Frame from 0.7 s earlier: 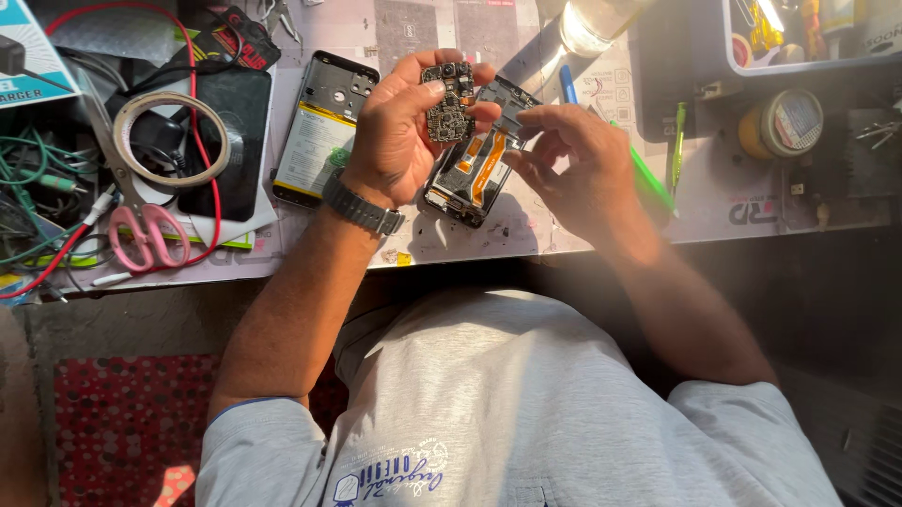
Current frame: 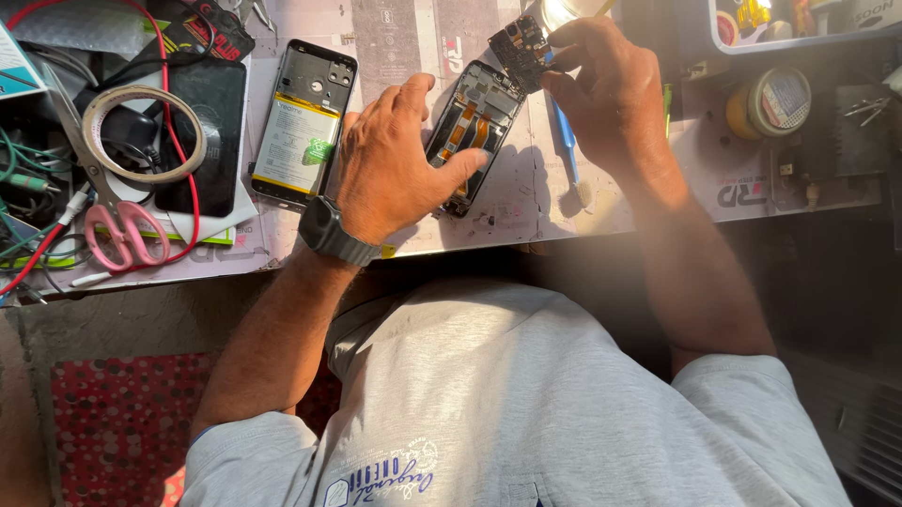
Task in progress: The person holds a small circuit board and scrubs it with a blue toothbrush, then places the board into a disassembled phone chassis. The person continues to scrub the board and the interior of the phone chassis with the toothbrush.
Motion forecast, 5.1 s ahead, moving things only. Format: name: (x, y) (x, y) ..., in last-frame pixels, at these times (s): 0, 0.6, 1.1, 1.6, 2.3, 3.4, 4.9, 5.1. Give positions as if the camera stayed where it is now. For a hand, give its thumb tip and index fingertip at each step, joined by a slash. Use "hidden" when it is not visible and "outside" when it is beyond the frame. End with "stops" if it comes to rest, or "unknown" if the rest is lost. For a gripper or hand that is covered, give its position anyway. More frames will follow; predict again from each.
small black circuit board: (521, 52) (493, 87) (497, 87) (497, 86) (496, 90) (493, 77) (486, 67) (486, 77)
open phone chassis with orange ribbon cables: (469, 137) (476, 130) (480, 130) (478, 128) (479, 129) (474, 122) stops
left hand: (476, 162)/(426, 84) (478, 189)/(441, 95) (484, 186)/(444, 97) (484, 185)/(444, 96) (485, 186)/(445, 99) (480, 176)/(420, 76) (466, 80)/(479, 62) (464, 87)/(475, 61)
right hand: (545, 80)/(560, 39) (525, 95)/(517, 57) (517, 89)/(506, 54) (519, 87)/(508, 53) (516, 91)/(505, 56) (509, 108)/(518, 59) (516, 89)/(499, 44) (511, 94)/(496, 50)

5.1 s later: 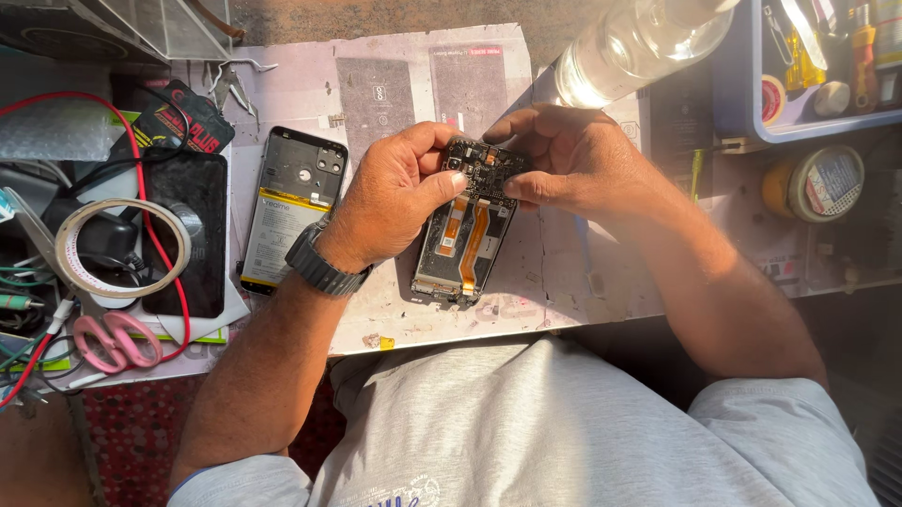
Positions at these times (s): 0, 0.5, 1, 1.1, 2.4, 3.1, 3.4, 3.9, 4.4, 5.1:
small black circuit board: (485, 169) (479, 171) (475, 168) (476, 167) (467, 148) (471, 153) (510, 121) (477, 153) (474, 160) (480, 151)
open phone chassis with orange ribbon cables: (468, 223) (472, 220) (468, 220) (468, 219) (463, 203) (463, 210) (465, 214) (464, 212) (462, 215) (466, 207)
left hand: (461, 180)/(473, 148) (447, 204)/(477, 161) (443, 215)/(466, 155) (441, 216)/(465, 159) (444, 197)/(467, 138) (441, 197)/(465, 138) (441, 199)/(465, 139) (442, 200)/(469, 138) (437, 201)/(474, 116) (459, 156)/(477, 145)
right hand: (511, 192)/(496, 139) (518, 179)/(503, 134) (509, 190)/(495, 135) (511, 192)/(495, 136) (508, 175)/(503, 122) (502, 160)/(515, 138) (549, 140)/(554, 117) (512, 160)/(521, 140) (502, 167)/(508, 149) (585, 131)/(602, 106)

